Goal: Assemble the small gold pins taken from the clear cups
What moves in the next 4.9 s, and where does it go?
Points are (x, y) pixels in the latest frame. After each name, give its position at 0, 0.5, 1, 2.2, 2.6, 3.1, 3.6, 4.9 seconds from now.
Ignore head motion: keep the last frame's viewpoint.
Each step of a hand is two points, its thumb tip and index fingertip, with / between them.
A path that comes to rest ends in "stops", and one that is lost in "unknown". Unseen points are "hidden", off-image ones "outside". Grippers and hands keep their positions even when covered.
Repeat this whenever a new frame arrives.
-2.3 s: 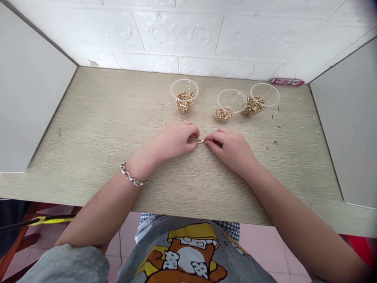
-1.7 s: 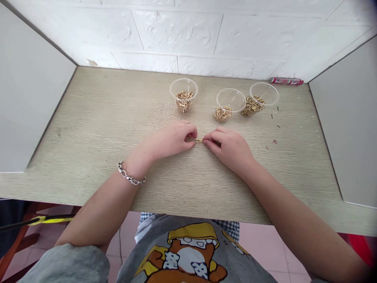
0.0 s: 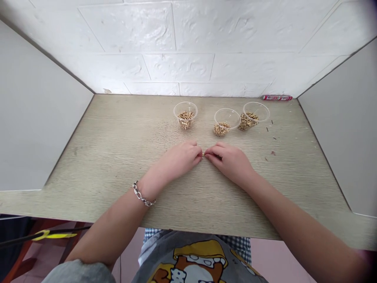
clear cup with fewer gold pins: (225, 122) (225, 122) (225, 122) (225, 122) (224, 122) (286, 126) (280, 130) (243, 119)
clear cup with many dark gold pins: (253, 116) (253, 116) (253, 116) (253, 116) (253, 116) (253, 116) (252, 115) (215, 113)
left hand: (202, 156)/(198, 160) (199, 156)/(195, 160) (189, 157)/(189, 161) (195, 148)/(193, 154) (195, 149)/(193, 154) (195, 149)/(193, 156) (195, 149)/(193, 155) (186, 148)/(183, 153)
right hand: (207, 155)/(206, 157) (208, 154)/(205, 153) (206, 157)/(205, 160) (211, 149)/(202, 144) (215, 130)/(219, 103) (277, 131)/(285, 107) (245, 125)/(246, 96) (235, 127)/(244, 94)

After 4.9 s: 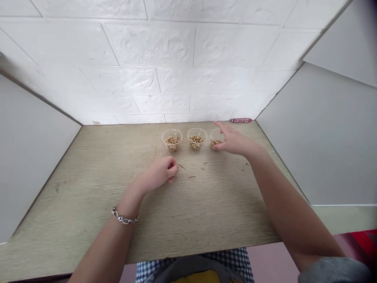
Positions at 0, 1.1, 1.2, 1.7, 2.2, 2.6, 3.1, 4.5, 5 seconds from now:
gold pin sleeve: (192, 177) (192, 176) (195, 169) (202, 163) (199, 158) (201, 162) (200, 166) stops
small gold pin: hidden hidden hidden (200, 170) (203, 172) (205, 175) (207, 179) (201, 177) (201, 175)
left hand: (176, 170)/(174, 175) (188, 168)/(185, 168) (189, 166)/(187, 166) (199, 171)/(195, 170) (203, 173)/(195, 171) (205, 176)/(196, 173) (204, 181)/(194, 176) (193, 179)/(192, 186) (196, 178)/(188, 182)
right hand: (215, 147)/(217, 121) (195, 180)/(192, 185) (198, 175)/(197, 179) (207, 172)/(206, 161) (211, 171)/(209, 158) (212, 172)/(213, 171) (212, 176)/(214, 175) (206, 176)/(210, 177) (208, 176)/(212, 178)

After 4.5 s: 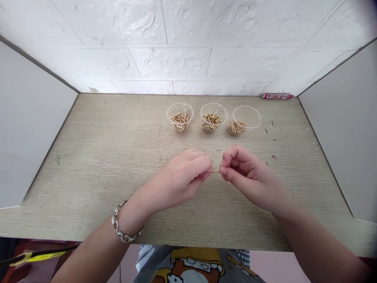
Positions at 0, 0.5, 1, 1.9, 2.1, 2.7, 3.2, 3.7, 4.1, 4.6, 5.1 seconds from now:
gold pin sleeve: (217, 171) (218, 169) (217, 169) (217, 168) (217, 168) (219, 169) (216, 169) (217, 168) (217, 167) (217, 168) (221, 157)
left hand: (202, 171)/(200, 181) (207, 170)/(196, 176) (199, 171)/(194, 183) (197, 171)/(196, 184) (201, 171)/(197, 186) (205, 172)/(201, 186) (204, 172)/(198, 187) (206, 174)/(200, 189) (207, 174)/(203, 187) (203, 173)/(200, 189) (198, 155)/(203, 149)
right hand: (220, 169)/(226, 171) (223, 170)/(228, 173) (220, 168)/(226, 170) (220, 168)/(225, 171) (220, 167)/(226, 169) (219, 164)/(225, 165) (219, 169)/(224, 172) (219, 167)/(227, 169) (219, 167)/(226, 169) (223, 171)/(224, 175) (225, 158)/(228, 154)

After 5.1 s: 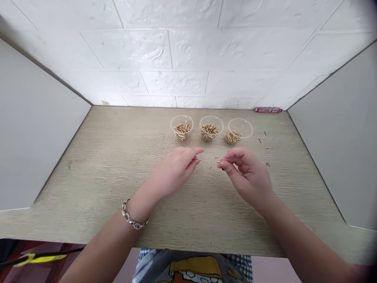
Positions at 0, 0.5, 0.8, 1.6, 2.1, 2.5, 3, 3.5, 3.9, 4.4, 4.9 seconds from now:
gold pin sleeve: (219, 163) (217, 157) (215, 158) (220, 159) (220, 160) (220, 159) (225, 170) (224, 170) (223, 171) (220, 171) (219, 171)
gold pin insert: hidden hidden hidden hidden (194, 126) (189, 130) (220, 167) (221, 170) (220, 171) (216, 172) (215, 171)
left hand: (198, 161)/(202, 155) (193, 165)/(194, 167) (194, 164)/(195, 167) unknown
right hand: (222, 164)/(224, 160) (220, 156)/(221, 150) (217, 156)/(218, 150) (225, 161)/(226, 152) (226, 160)/(228, 151) (226, 159)/(229, 151) (229, 172)/(234, 155) (229, 172)/(232, 155) (227, 172)/(229, 156) (224, 173)/(223, 158) (224, 173)/(222, 160)

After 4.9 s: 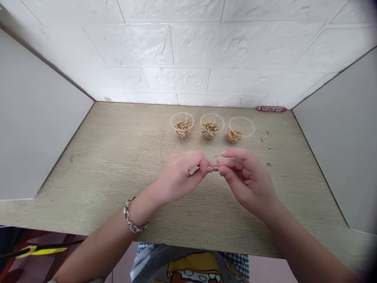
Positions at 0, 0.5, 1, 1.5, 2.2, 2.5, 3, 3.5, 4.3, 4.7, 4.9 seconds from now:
gold pin sleeve: (217, 168) (215, 169) (216, 169) (215, 168) (216, 169) (217, 170) (218, 168) (222, 159) (221, 151) (207, 157) (203, 157)
gold pin insert: (213, 168) (212, 169) (211, 169) (210, 167) (213, 168) (215, 169) (213, 168) (215, 158) (216, 151) (203, 157) (200, 157)
left hand: (209, 169)/(202, 176) (204, 174)/(202, 184) (211, 170)/(204, 176) (208, 161)/(211, 161) (214, 166)/(204, 181) (216, 168)/(206, 183) (212, 165)/(197, 179) (209, 161)/(208, 155) (184, 145)/(187, 143) (193, 154)/(193, 156) (193, 153)/(196, 156)
right hand: (222, 171)/(221, 158) (220, 174)/(215, 165) (220, 171)/(219, 159) (222, 169)/(222, 155) (222, 174)/(212, 165) (219, 174)/(217, 156) (222, 168)/(224, 181) (227, 158)/(228, 172) (226, 152)/(223, 157) (212, 160)/(209, 161) (207, 159)/(204, 161)

